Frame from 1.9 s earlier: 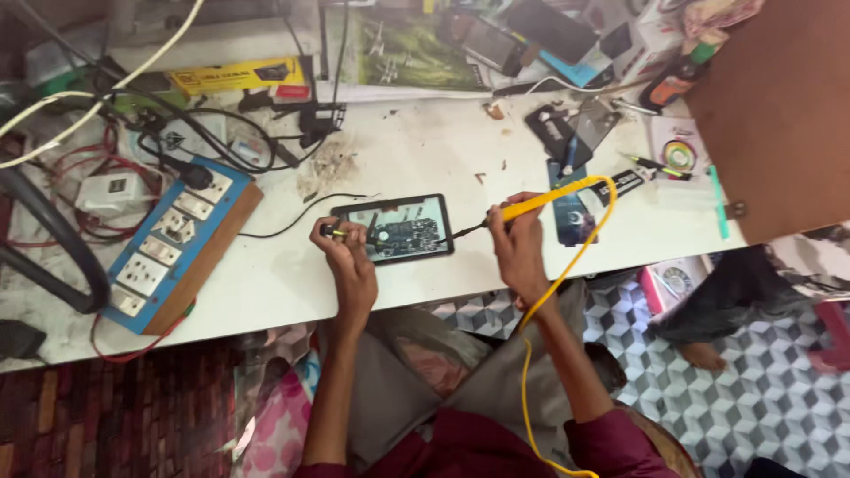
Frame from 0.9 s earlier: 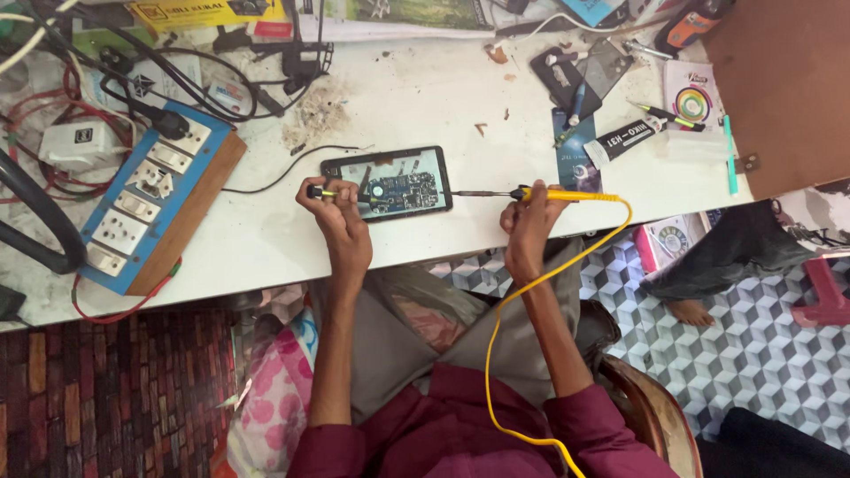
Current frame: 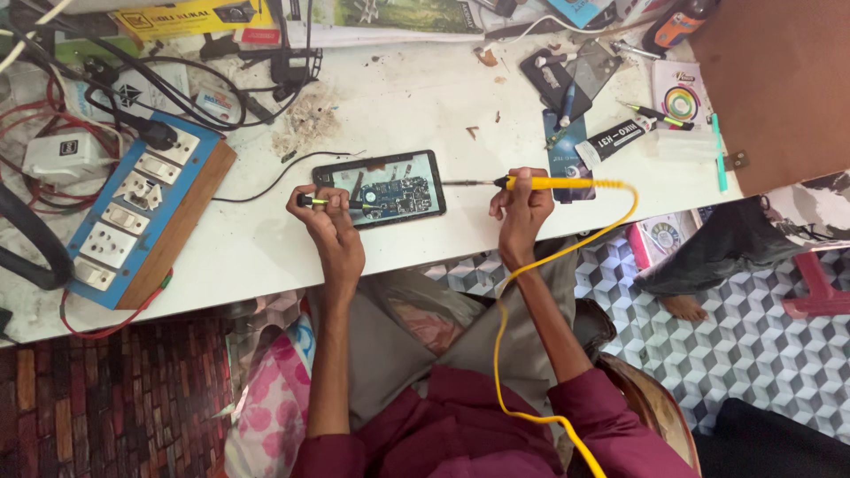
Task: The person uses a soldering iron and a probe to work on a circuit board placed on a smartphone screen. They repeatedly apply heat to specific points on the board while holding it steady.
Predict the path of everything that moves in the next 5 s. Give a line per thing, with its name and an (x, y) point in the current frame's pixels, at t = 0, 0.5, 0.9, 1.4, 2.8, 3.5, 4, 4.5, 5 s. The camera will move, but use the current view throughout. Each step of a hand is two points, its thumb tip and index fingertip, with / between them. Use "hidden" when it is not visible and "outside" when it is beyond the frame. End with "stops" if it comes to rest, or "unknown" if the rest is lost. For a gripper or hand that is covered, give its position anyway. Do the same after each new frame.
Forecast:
yellow soldering iron: (529, 183) (526, 194) (519, 203) (519, 207) (525, 193) (518, 193) (506, 194) (521, 198) (518, 203)
right hand: (528, 173)/(512, 179) (519, 182)/(509, 189) (507, 190)/(499, 198) (506, 193)/(499, 201) (523, 185)/(511, 186) (511, 181)/(504, 191) (491, 184)/(489, 192) (513, 183)/(506, 193) (504, 189)/(502, 196)

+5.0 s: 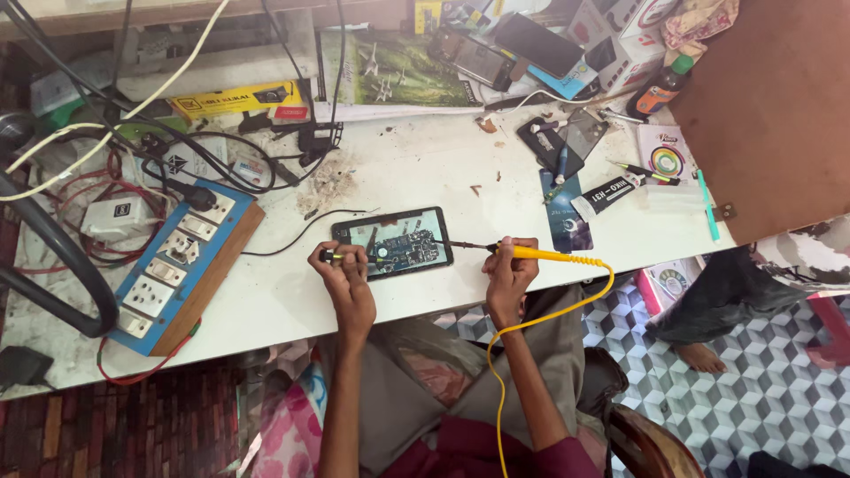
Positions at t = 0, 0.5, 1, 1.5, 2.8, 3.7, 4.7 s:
yellow soldering iron: (521, 252) (517, 253) (512, 254) (524, 236) (507, 238) stops
right hand: (507, 239)/(506, 246) (505, 242)/(501, 249) (494, 241)/(493, 252) (513, 228)/(506, 235) (487, 232)/(488, 233) (489, 230)/(489, 234) (480, 232)/(484, 240)

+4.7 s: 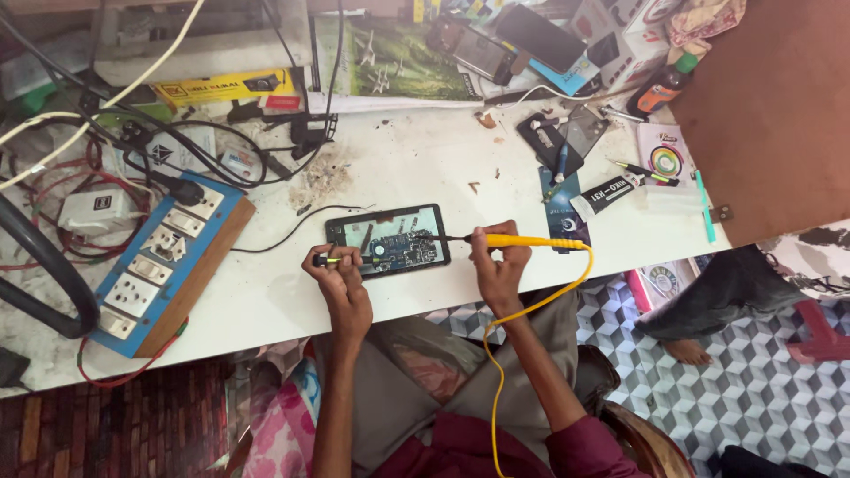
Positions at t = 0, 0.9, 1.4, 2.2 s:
yellow soldering iron: (502, 240) (448, 203) (434, 197) (442, 197)
left hand: (345, 257)/(335, 250) (347, 252)/(331, 234) (339, 248)/(311, 225) (340, 254)/(306, 232)
right hand: (477, 229)/(481, 238) (422, 203)/(440, 210) (412, 202)/(431, 206) (419, 203)/(437, 208)

